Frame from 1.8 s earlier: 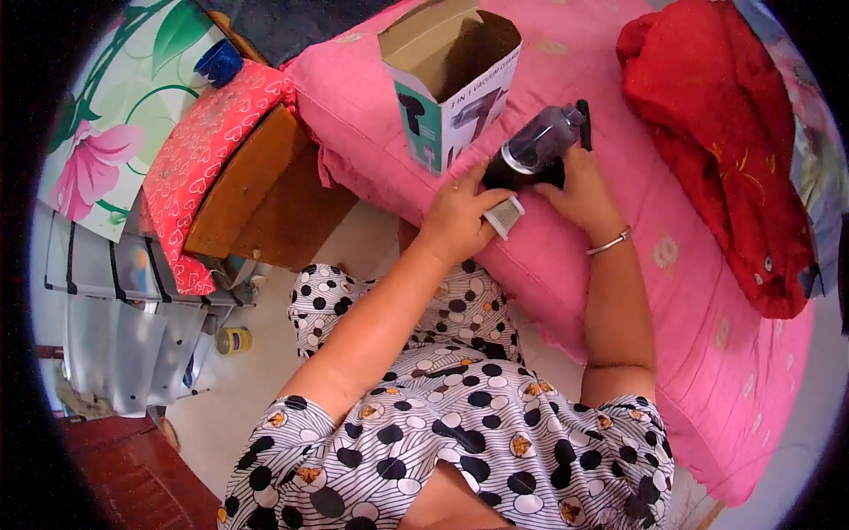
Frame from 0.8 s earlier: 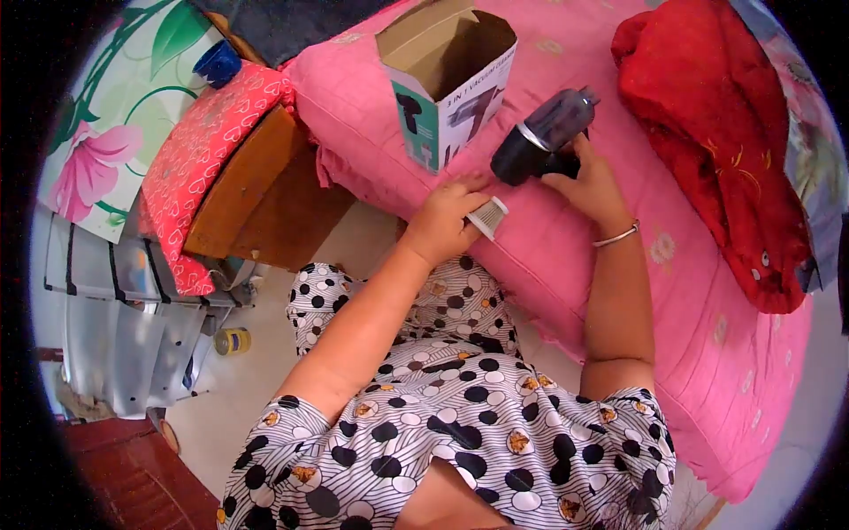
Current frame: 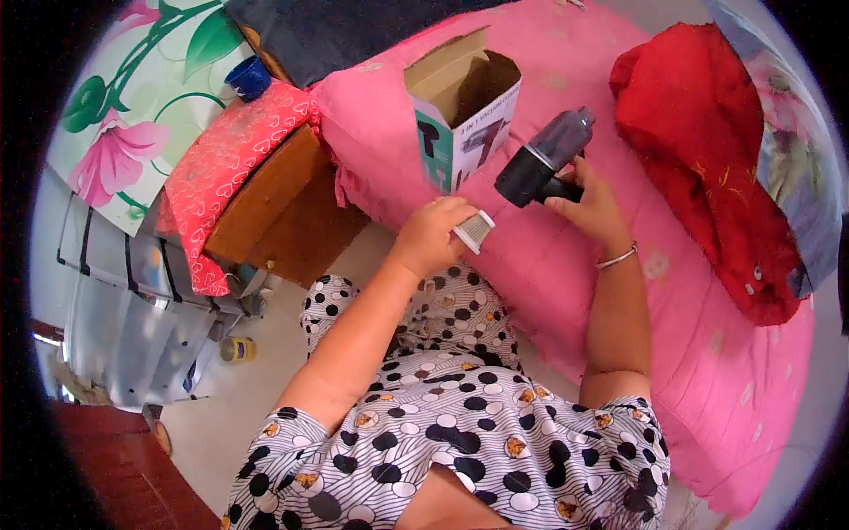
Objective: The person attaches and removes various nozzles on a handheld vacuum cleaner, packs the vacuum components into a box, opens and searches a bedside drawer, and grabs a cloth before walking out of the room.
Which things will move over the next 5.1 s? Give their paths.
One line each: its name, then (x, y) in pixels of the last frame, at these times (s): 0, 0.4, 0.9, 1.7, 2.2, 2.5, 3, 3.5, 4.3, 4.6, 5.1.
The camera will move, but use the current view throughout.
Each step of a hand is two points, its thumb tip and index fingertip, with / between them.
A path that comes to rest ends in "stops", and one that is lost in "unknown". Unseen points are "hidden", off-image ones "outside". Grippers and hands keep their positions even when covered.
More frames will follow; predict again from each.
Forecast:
black handheld vacuum cleaner: (544, 159) (526, 106) (487, 97) (504, 113) (492, 124) (491, 135) (477, 116) (468, 114) stops
small white vacuum filter: (474, 231) (448, 206) (399, 132) (455, 157) (468, 170) (465, 192) (450, 135) (445, 120) (456, 121) (527, 60) (500, 82)
teal and white cardboard box: (463, 113) (463, 113) (463, 113) (473, 109) (487, 116) (492, 128) (469, 128) (463, 129) (466, 112) (469, 120) (465, 122)
left hand: (471, 234)/(476, 210) (445, 207)/(447, 183) (405, 135)/(406, 88) (455, 159)/(455, 140) (470, 177)/(469, 149) (467, 198)/(467, 171) (453, 142)/(450, 122) (435, 124)/(440, 107) (451, 120)/(440, 103) (460, 135)/(447, 111) (462, 137)/(459, 106)
right hand: (548, 203)/(569, 146) (542, 153)/(547, 106) (519, 128)/(513, 93) (539, 114)/(527, 97) (516, 113)/(513, 102) (524, 117)/(514, 105) (467, 92)/(473, 90) (467, 99)/(464, 94) (463, 143)/(448, 98) (513, 84)/(525, 45) (500, 99)/(492, 74)

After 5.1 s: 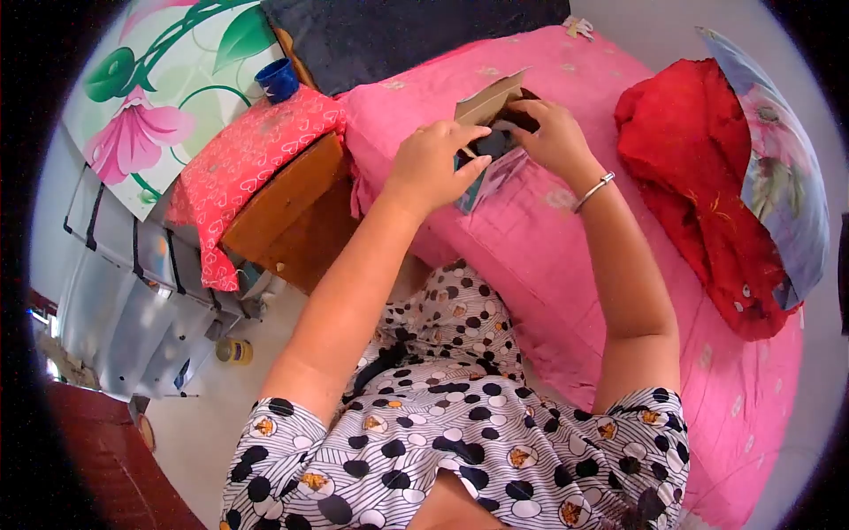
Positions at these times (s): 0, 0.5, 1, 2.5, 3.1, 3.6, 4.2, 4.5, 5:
black handheld vacuum cleaner: (492, 143) (470, 134) (493, 134) hidden (452, 141) (452, 134) stops
small white vacuum filter: (523, 114) (497, 133) (510, 132) hidden hidden hidden hidden hidden hidden
teal and white cardboard box: (491, 148) (491, 147) (505, 150) (493, 153) (487, 148) (492, 145) (505, 153) stops
black tube nozzle: (582, 196) (582, 196) (582, 196) (500, 132) (517, 151) (504, 151) (511, 146) (521, 152) (534, 149)
left hand: (484, 163)/(484, 133) (478, 144)/(465, 125) (496, 140)/(492, 115) (487, 162)/(484, 133) (486, 166)/(481, 122) (472, 172)/(473, 130) (456, 178)/(457, 134) (422, 219)/(419, 194) (393, 281)/(389, 268)
right hand: (520, 130)/(514, 105) (505, 151)/(504, 125) (516, 151)/(522, 119) (522, 132)/(515, 110) (543, 138)/(528, 119) (512, 157)/(512, 136) (525, 129)/(532, 128) (536, 134)/(541, 130) (539, 148)/(544, 132)

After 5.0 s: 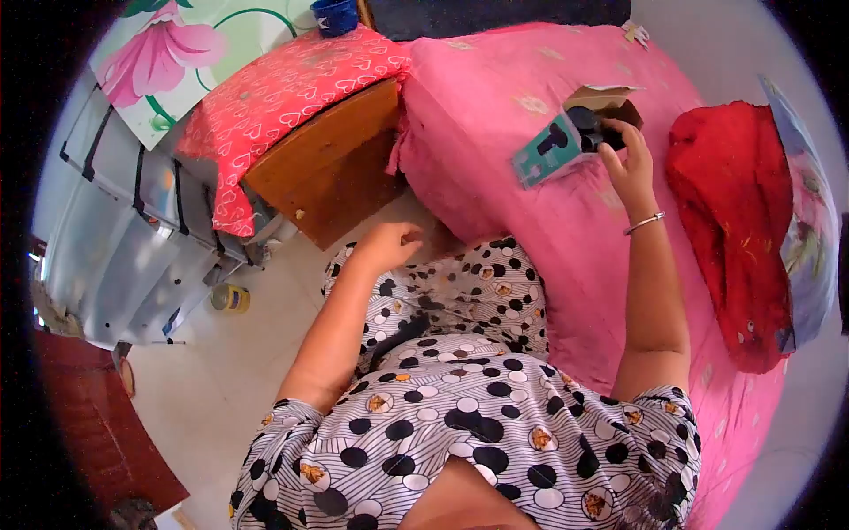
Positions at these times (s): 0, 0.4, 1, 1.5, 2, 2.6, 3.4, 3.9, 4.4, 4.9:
black handheld vacuum cleaner: (581, 119) (581, 119) (581, 119) (581, 119) (581, 119) (635, 124) hidden hidden hidden hidden
teal and white cardboard box: (573, 139) (579, 126) (591, 127) (591, 132) (595, 135) (614, 154) (620, 163) (624, 168) (630, 172) (629, 177)
black tube nozzle: (601, 138) (614, 119) hidden hidden hidden hidden hidden hidden hidden hidden
left hand: (420, 244)/(417, 230) (428, 241)/(427, 227) (437, 238)/(434, 228) (436, 239)/(434, 229) (438, 239)/(436, 230) (436, 240)/(433, 232) (433, 247)/(428, 237) (429, 248)/(426, 239) stops
right hand: (601, 138)/(607, 124) (613, 123)/(617, 108) (617, 122)/(621, 107) (615, 130)/(618, 133) (612, 151)/(626, 126) (623, 178)/(641, 158) (622, 207)/(642, 172) (623, 218)/(645, 182) (629, 224)/(646, 194) (628, 229)/(647, 199)

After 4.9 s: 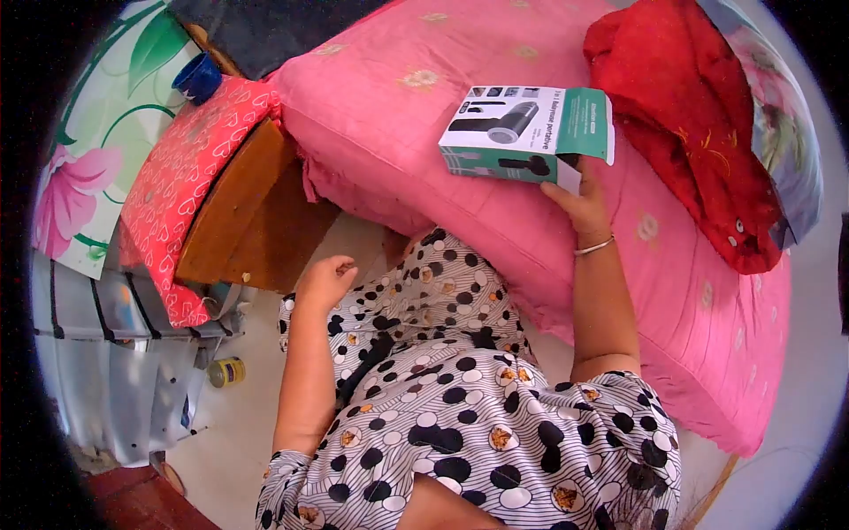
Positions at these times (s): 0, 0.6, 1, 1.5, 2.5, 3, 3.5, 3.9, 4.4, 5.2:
teal and white cardboard box: (523, 134) (523, 136) (521, 137) (513, 136) (493, 149) stops
wooden drawer: (225, 199) (225, 199) (225, 199) (225, 199) (225, 206) (226, 209) (238, 231) (244, 234) stops
green packet: hidden hidden hidden hidden hidden hidden (192, 242) (192, 242) (211, 217) hidden
left hand: (354, 272)/(348, 263) (355, 272)/(348, 263) (353, 273)/(347, 262) (352, 275)/(345, 264) (223, 237)/(198, 222) (216, 227)/(200, 219) (231, 243)/(216, 241) (238, 246)/(226, 245) (230, 231)/(234, 209) (229, 228)/(233, 205)
right hand: (541, 187)/(557, 145) (537, 191)/(556, 144) (531, 193)/(551, 143) (528, 183)/(546, 149) (513, 204)/(531, 168) (511, 210)/(530, 178) (513, 212)/(528, 178) (511, 209)/(526, 179) (520, 213)/(531, 183) (554, 224)/(563, 195)

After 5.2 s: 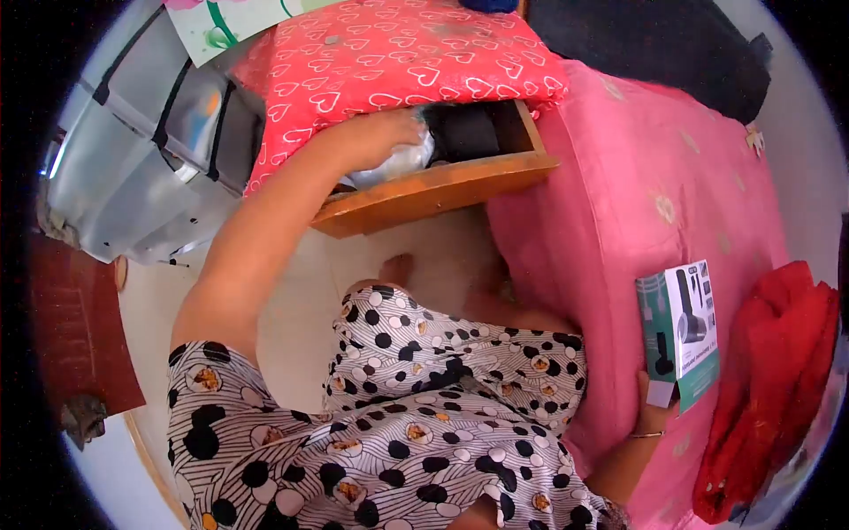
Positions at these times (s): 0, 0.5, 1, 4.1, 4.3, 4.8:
crumpled whitish plastic bag: (399, 158) (414, 130) (413, 128) (420, 136) (416, 136) (415, 144)
left hand: (400, 147)/(421, 127) (392, 142)/(409, 117) (382, 136)/(393, 118) (406, 151)/(413, 124) (407, 175)/(402, 135) (401, 218)/(395, 162)
right hand: (640, 372)/(660, 359) (644, 377)/(664, 363) (643, 375)/(664, 360) (633, 360)/(654, 348) (628, 355)/(648, 346) (626, 344)/(648, 327)

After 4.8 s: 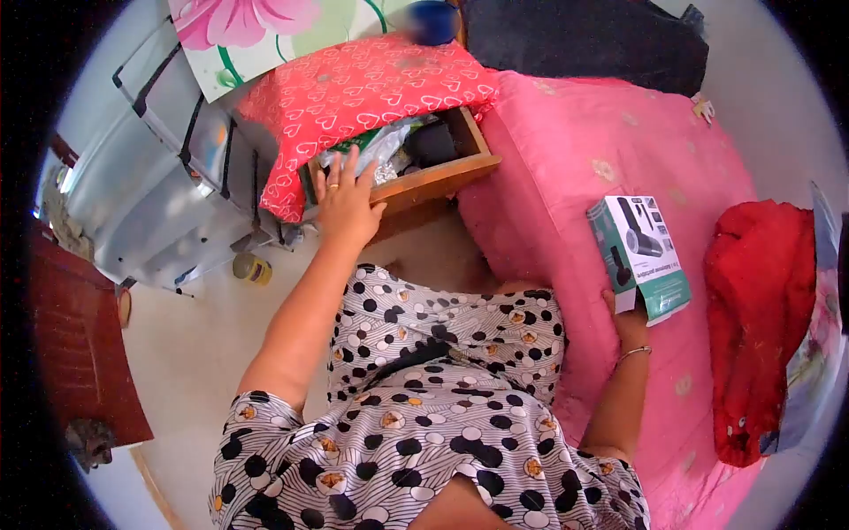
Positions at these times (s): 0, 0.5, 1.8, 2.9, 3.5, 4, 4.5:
wooden drawer: (417, 187) (415, 183) (392, 145) stops
wooden cabinet door: hidden hidden (425, 182) (403, 206) (399, 202) (421, 213) (460, 219)
left hand: (383, 206)/(374, 162) (374, 206)/(371, 129) (405, 196)/(408, 182) (389, 261)/(386, 247) (388, 259)/(373, 240) (424, 303)/(406, 260) (446, 311)/(446, 297)
right hand: (601, 294)/(620, 277) (602, 293)/(622, 278) (609, 301)/(629, 282) (618, 297)/(636, 278) (613, 292)/(638, 279) (619, 294)/(641, 280) (615, 295)/(634, 284)

